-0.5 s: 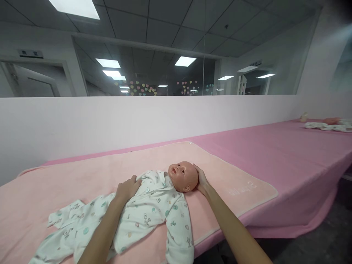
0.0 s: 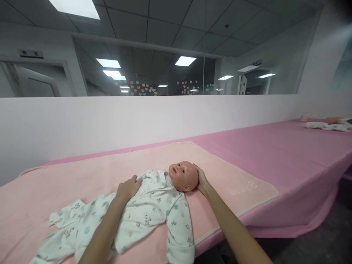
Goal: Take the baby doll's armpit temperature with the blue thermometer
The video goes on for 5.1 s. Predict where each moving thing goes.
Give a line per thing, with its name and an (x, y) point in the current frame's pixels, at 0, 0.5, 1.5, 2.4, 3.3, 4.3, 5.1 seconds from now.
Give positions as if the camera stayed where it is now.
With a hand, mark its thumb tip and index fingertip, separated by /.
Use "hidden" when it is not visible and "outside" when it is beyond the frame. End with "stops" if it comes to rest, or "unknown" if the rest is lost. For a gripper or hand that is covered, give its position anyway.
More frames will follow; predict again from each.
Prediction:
blue-capped thermometer: hidden hidden hidden hidden (181, 179) (204, 199) (204, 199)
left hand: (141, 180)/(139, 185) (141, 178)/(139, 177) (146, 168)/(150, 174) (144, 167)/(146, 174) (166, 186)/(168, 185) (157, 174)/(156, 172) (163, 180)/(165, 176)
right hand: (194, 163)/(182, 167) (193, 164)/(181, 166) (153, 179)/(150, 183) (155, 172)/(157, 175) (201, 177)/(197, 186) (164, 187)/(160, 179) (165, 183)/(160, 177)

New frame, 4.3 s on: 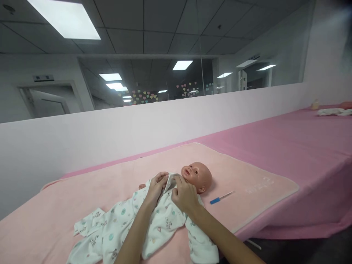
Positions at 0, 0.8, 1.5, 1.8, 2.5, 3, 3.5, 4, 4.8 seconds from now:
left hand: (170, 176)/(169, 175) (177, 181)/(178, 178) (177, 186)/(180, 179) (174, 185)/(179, 180) (177, 184)/(179, 180) (176, 184)/(178, 182) (175, 184)/(178, 182) (175, 180)/(177, 178) (171, 193)/(172, 178)

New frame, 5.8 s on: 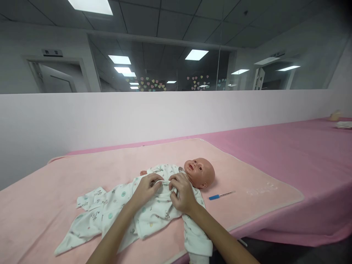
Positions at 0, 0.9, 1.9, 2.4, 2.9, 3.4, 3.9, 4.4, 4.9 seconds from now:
left hand: (161, 182)/(165, 182) (168, 181)/(169, 187) (168, 183)/(170, 187) (166, 183)/(169, 185) (166, 184)/(168, 186) (165, 184)/(166, 185) (165, 182)/(168, 184) (156, 199)/(159, 197) (155, 194)/(156, 196)
right hand: (175, 195)/(172, 192) (174, 185)/(169, 186) (171, 185)/(167, 185) (173, 183)/(169, 184) (173, 183)/(170, 182) (169, 188)/(170, 186) (170, 185)/(170, 183) (161, 191)/(157, 193) (165, 201)/(161, 199)

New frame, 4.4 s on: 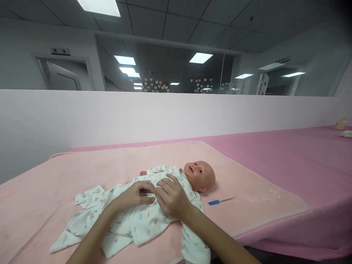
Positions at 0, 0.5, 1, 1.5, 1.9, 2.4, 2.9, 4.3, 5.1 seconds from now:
left hand: (155, 200)/(158, 199) (155, 195)/(155, 198) (155, 191)/(157, 195) (156, 206)/(155, 198) (154, 206)/(153, 200) (155, 205)/(153, 200) (153, 205)/(153, 200) (153, 207)/(152, 203) (149, 191)/(146, 193)
right hand: (161, 193)/(157, 194) (164, 203)/(160, 201) (160, 195)/(156, 199) (160, 196)/(156, 199) (161, 197)/(156, 198) (161, 197)/(157, 199) (162, 197)/(157, 198) (161, 195)/(157, 198) (162, 190)/(159, 192)

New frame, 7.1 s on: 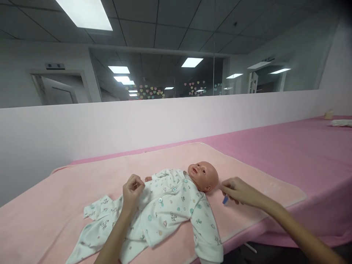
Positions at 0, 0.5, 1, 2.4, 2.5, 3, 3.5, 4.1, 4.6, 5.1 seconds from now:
blue-capped thermometer: (227, 196) (217, 163) (230, 195) (227, 196) stops
white patterned baby shirt: (169, 205) (169, 205) (169, 205) (175, 202) (175, 202) (176, 203) (176, 204) (175, 205) stops
left hand: (143, 187)/(142, 189) (147, 188)/(144, 191) (161, 187)/(162, 186) (183, 180)/(185, 182) (183, 179)/(185, 182) (183, 178)/(188, 177) (184, 177)/(187, 177) (177, 189)/(177, 191) (178, 184)/(180, 187) (179, 185)/(182, 190)
right hand: (221, 184)/(229, 196) (213, 152)/(207, 171) (229, 182)/(229, 193) (188, 183)/(183, 178) (188, 182)/(182, 179) (189, 181)/(183, 179) (189, 180)/(184, 174) (186, 184)/(183, 179) (179, 187)/(179, 190) (181, 187)/(181, 190)

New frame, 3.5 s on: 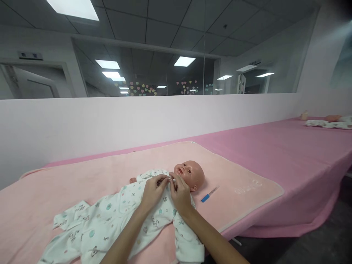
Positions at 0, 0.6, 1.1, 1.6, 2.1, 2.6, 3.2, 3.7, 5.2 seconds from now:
left hand: (168, 178)/(172, 177) (158, 191)/(159, 193) (160, 186)/(163, 188) (161, 187)/(165, 191) (161, 188)/(165, 188) (151, 201)/(156, 189) (146, 203)/(141, 207) (145, 195)/(135, 207) (145, 199)/(145, 208)
right hand: (173, 180)/(168, 175) (169, 185)/(166, 179) (162, 189)/(162, 191) (164, 188)/(165, 192) (164, 189)/(164, 192) (166, 186)/(165, 189) stops

